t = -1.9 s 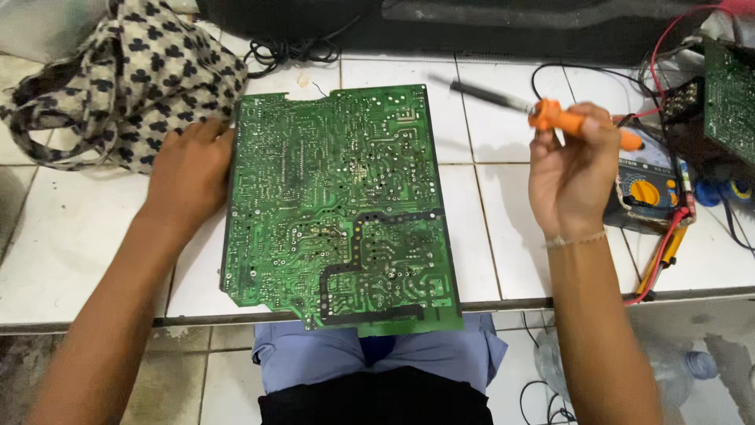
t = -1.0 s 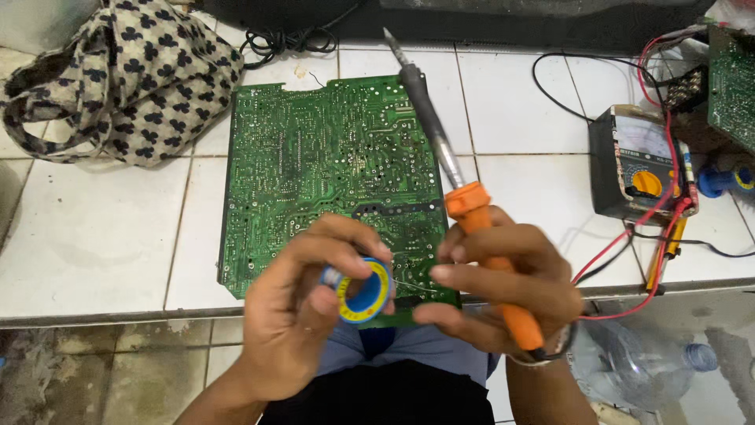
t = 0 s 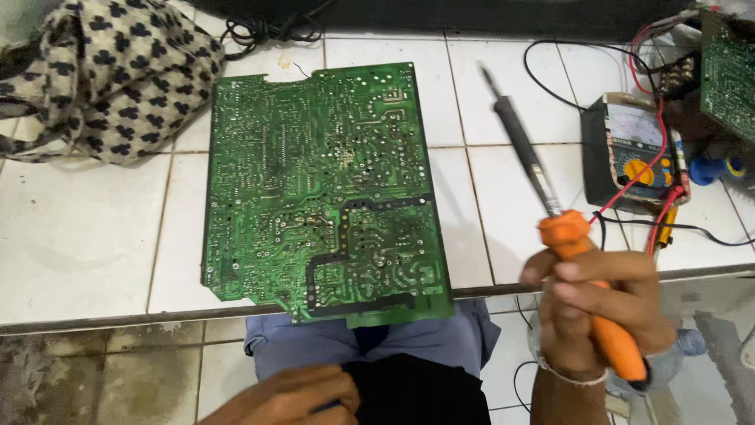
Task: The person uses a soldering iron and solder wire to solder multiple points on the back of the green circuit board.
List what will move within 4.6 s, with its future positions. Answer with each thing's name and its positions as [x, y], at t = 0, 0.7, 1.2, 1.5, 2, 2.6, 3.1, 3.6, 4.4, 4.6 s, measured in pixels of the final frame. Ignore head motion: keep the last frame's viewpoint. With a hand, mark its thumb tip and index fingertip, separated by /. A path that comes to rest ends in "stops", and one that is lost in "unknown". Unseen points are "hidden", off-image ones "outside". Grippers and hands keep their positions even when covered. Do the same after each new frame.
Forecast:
orange-handled soldering iron: [564, 229] [535, 265] [567, 283] [562, 274] [554, 291] [546, 289] [546, 282] stops
blue and yellow solder wire spool: [324, 406] [282, 397] [244, 388] [285, 290] [340, 263] [336, 268] [341, 272] [341, 270] stops
left hand: [354, 420]/outside [284, 366]/[290, 342] [295, 370]/[242, 385] [331, 286]/[299, 272] [362, 256]/[360, 259] [359, 261]/[358, 261] [364, 265]/[363, 265] stops
right hand: [568, 303]/[561, 290] [520, 324]/[512, 324] [592, 312]/[620, 310] [581, 301]/[606, 289] [601, 292]/[594, 291] [591, 283]/[584, 297] [591, 271]/[581, 289] [586, 280]/[590, 276] [596, 297]/[598, 280] [597, 296]/[595, 283]

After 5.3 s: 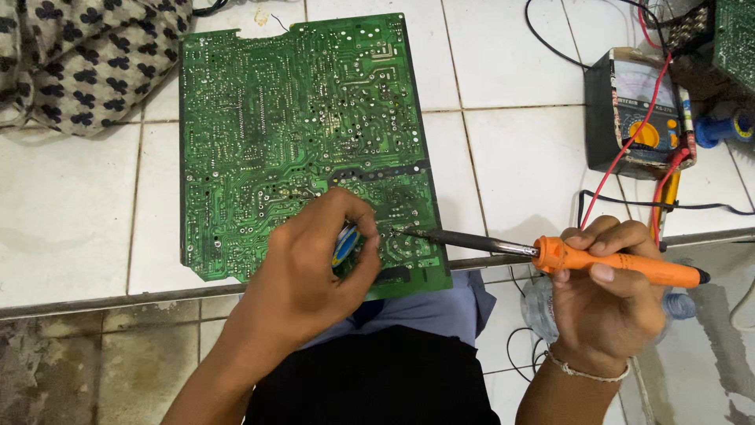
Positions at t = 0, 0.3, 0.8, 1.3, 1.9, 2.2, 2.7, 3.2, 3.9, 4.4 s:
blue and yellow solder wire spool: [346, 243] [346, 242] [342, 246] [342, 253] [339, 254] [341, 254] [334, 253] [340, 255] [343, 256] [348, 257]
right hand: [599, 270]/[604, 256] [600, 271]/[604, 260] [594, 277]/[593, 263] [602, 262]/[609, 248] [595, 268]/[593, 259] [591, 259]/[592, 264] [581, 292]/[573, 263] [598, 251]/[590, 246] [599, 246]/[595, 250] [603, 246]/[601, 268]

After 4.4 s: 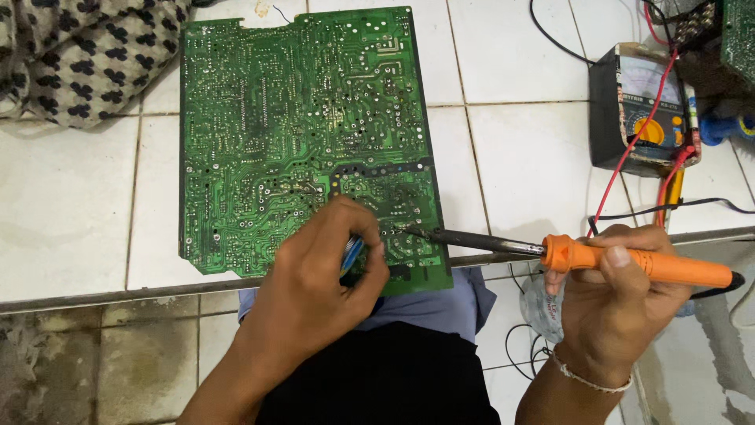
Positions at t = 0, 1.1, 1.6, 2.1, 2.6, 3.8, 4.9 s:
orange-handled soldering iron: [559, 253] [561, 264] [557, 270] [554, 286] [544, 302] [518, 309] [517, 301]
blue and yellow solder wire spool: [352, 253] [355, 254] [354, 253] [354, 252] [354, 253] [307, 270] [320, 269]
left hand: [377, 241]/[371, 247] [376, 244]/[374, 249] [376, 246]/[373, 246] [375, 242]/[372, 247] [376, 244]/[373, 247] [339, 251]/[328, 257] [348, 252]/[338, 257]
right hand: [609, 244]/[606, 266] [606, 269]/[608, 266] [615, 291]/[609, 274] [608, 322]/[604, 293] [589, 347]/[600, 330] [562, 346]/[569, 332] [566, 340]/[567, 317]

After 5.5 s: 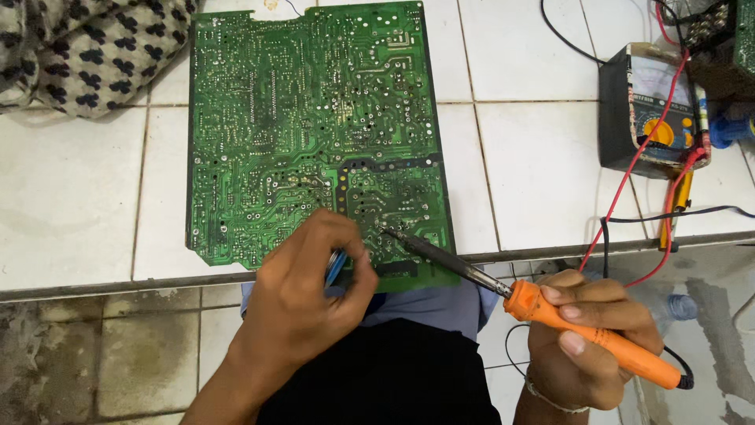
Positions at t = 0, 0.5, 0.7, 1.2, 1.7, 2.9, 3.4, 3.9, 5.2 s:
orange-handled soldering iron: [524, 300] [523, 301] [523, 301] [524, 301] [524, 301] [540, 296] [524, 314] [526, 307] [528, 303]
blue and yellow solder wire spool: [335, 267] [343, 267] [346, 266] [351, 263] [355, 258] [338, 260] [340, 259] [334, 258] [347, 257]
left hand: [358, 249]/[352, 260] [363, 247]/[359, 257] [368, 245]/[364, 256] [368, 239]/[368, 252] [371, 239]/[370, 243] [365, 238]/[359, 241] [362, 241]/[359, 244] [352, 242]/[352, 244] [365, 235]/[366, 240]
right hand: [570, 341]/[573, 319] [572, 339]/[576, 319] [569, 343]/[575, 322] [573, 340]/[576, 320] [572, 343]/[575, 322] [589, 319]/[587, 313] [572, 346]/[575, 335] [569, 331]/[571, 318] [578, 321]/[570, 309]

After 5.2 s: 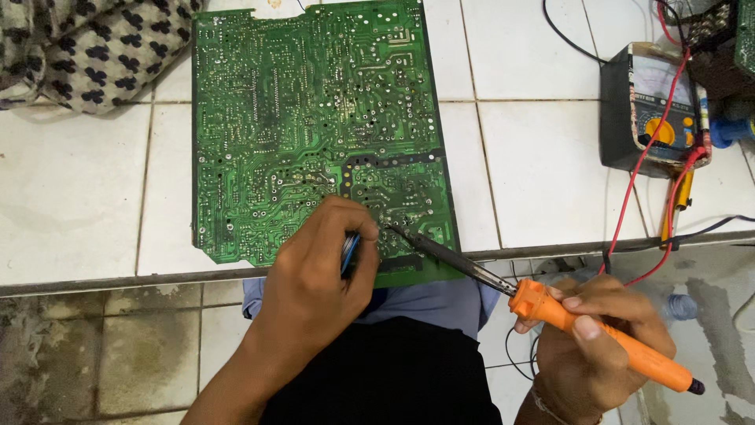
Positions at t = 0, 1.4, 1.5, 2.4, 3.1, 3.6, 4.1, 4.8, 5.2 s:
orange-handled soldering iron: [530, 300] [529, 300] [529, 300] [525, 303] [515, 275] [505, 270] [531, 264] [539, 321] [523, 319]
blue and yellow solder wire spool: [350, 253] [358, 251] [358, 251] [345, 245] [369, 330] [388, 374] [317, 333] [303, 262] [312, 263]
left hand: [368, 232]/[370, 236] [370, 228]/[376, 237] [372, 230]/[376, 235] [358, 235]/[363, 217] [408, 325]/[397, 313] [442, 368]/[425, 348] [361, 344]/[362, 312] [352, 231]/[333, 243] [360, 234]/[339, 243]
right hand: [579, 317]/[571, 306] [576, 317]/[570, 305] [575, 320]/[573, 308] [572, 327]/[573, 310] [441, 367]/[478, 349] [459, 339]/[471, 334] [524, 340]/[537, 328] [573, 349]/[582, 341] [554, 343]/[561, 345]

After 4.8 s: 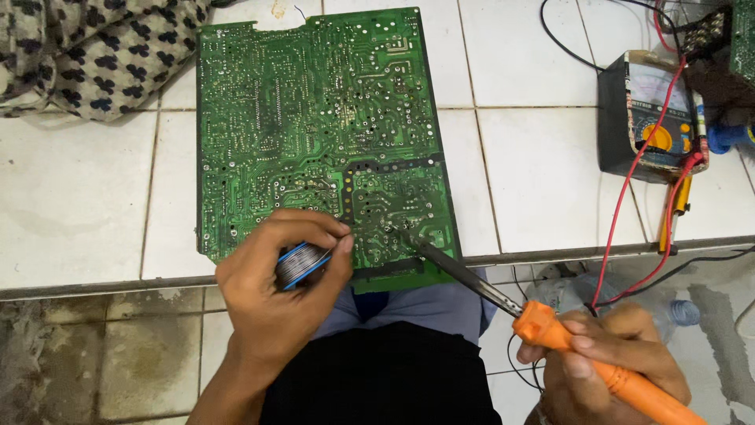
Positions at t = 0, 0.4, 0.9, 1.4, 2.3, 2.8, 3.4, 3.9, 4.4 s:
orange-handled soldering iron: [536, 323] [520, 321] [525, 313] [522, 313] [520, 313] [522, 312] [520, 316] [515, 319] [515, 320]
blue and yellow solder wire spool: [302, 264] [311, 265] [319, 270] [322, 275] [324, 281] [332, 283] stops
left hand: [350, 234]/[332, 246] [358, 237]/[337, 246] [362, 240]/[344, 248] [366, 242]/[348, 254] [365, 244]/[348, 258] [371, 247]/[355, 258] stops
right hand: [569, 351]/[578, 343] [550, 346]/[557, 347] [563, 334]/[567, 331] [558, 332]/[560, 330] [559, 335]/[559, 334] [558, 334]/[561, 330] [560, 334]/[558, 333] [548, 355]/[555, 327] [544, 350]/[556, 337]

